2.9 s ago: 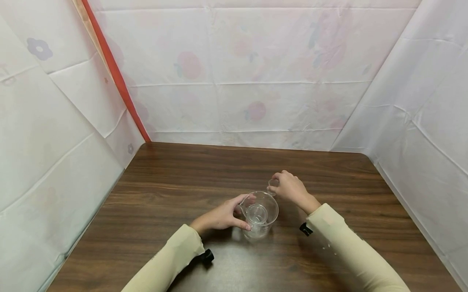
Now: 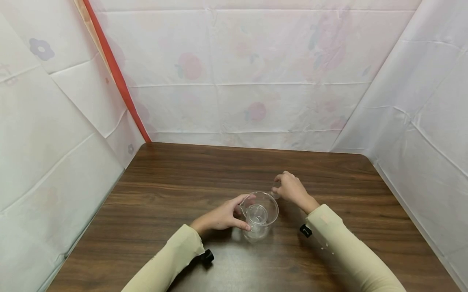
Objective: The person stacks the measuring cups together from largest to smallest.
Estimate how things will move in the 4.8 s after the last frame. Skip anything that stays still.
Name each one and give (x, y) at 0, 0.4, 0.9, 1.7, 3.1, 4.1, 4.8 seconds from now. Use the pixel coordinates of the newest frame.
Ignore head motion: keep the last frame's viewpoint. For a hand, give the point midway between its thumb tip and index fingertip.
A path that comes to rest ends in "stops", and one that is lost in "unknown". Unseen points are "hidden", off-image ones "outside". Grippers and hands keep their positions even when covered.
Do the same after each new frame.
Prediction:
small clear glass measuring cup: (276, 190) (277, 188) (276, 187) (275, 185) (275, 182) stops

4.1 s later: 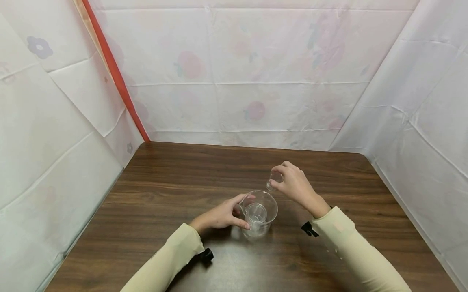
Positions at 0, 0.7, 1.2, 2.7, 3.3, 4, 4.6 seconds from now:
right hand: (265, 178) (264, 177) (264, 178) (261, 179) (260, 181) (259, 183) (257, 184)

